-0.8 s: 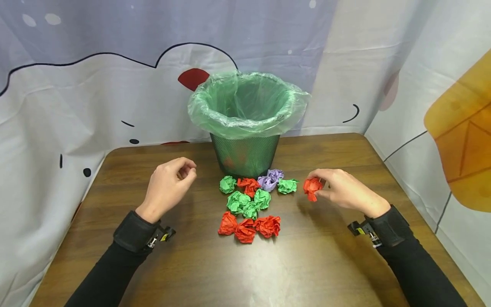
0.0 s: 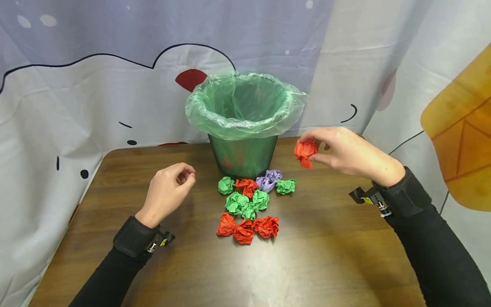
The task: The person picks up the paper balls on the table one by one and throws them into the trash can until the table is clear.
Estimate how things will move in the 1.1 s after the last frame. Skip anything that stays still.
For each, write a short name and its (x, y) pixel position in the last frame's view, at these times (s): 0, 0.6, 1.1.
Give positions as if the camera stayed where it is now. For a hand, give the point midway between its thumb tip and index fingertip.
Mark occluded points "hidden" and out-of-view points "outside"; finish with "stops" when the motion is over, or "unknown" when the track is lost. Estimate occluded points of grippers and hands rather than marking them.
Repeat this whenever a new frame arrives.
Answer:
red crumpled paper ball: (305, 152) (300, 116) (287, 81)
right hand: (302, 154) (297, 118) (284, 85)

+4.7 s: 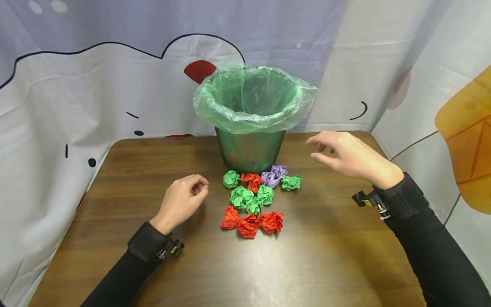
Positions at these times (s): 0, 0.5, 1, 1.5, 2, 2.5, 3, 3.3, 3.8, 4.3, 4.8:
red crumpled paper ball: (230, 218) (230, 218) (230, 218) (232, 218) (230, 217) (221, 208) (219, 172) (217, 143) (215, 108) (215, 76) (225, 67)
left hand: (205, 186) (210, 189) (227, 203) (234, 215) (229, 216) (223, 207) (218, 171) (215, 143) (214, 105) (212, 74) (223, 64)
right hand: (305, 151) (302, 167) (300, 175) (299, 179) (300, 182) (299, 185) stops

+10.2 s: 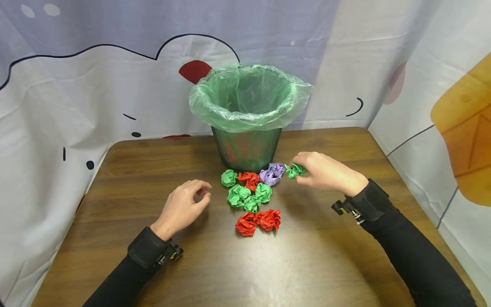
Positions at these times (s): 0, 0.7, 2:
green crumpled paper ball: (295, 171) (305, 132) (272, 69)
right hand: (292, 173) (302, 137) (269, 75)

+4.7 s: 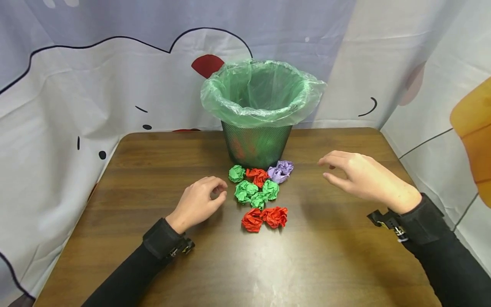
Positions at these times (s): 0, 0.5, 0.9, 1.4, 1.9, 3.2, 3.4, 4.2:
red crumpled paper ball: (252, 221) (252, 221) (252, 221) (253, 221) (251, 219) (236, 159) (233, 146) (229, 79)
left hand: (223, 190) (234, 198) (249, 211) (252, 217) (251, 214) (229, 158) (227, 143) (220, 74)
right hand: (317, 170) (312, 179) (311, 183) (312, 186) (311, 190) (306, 196) stops

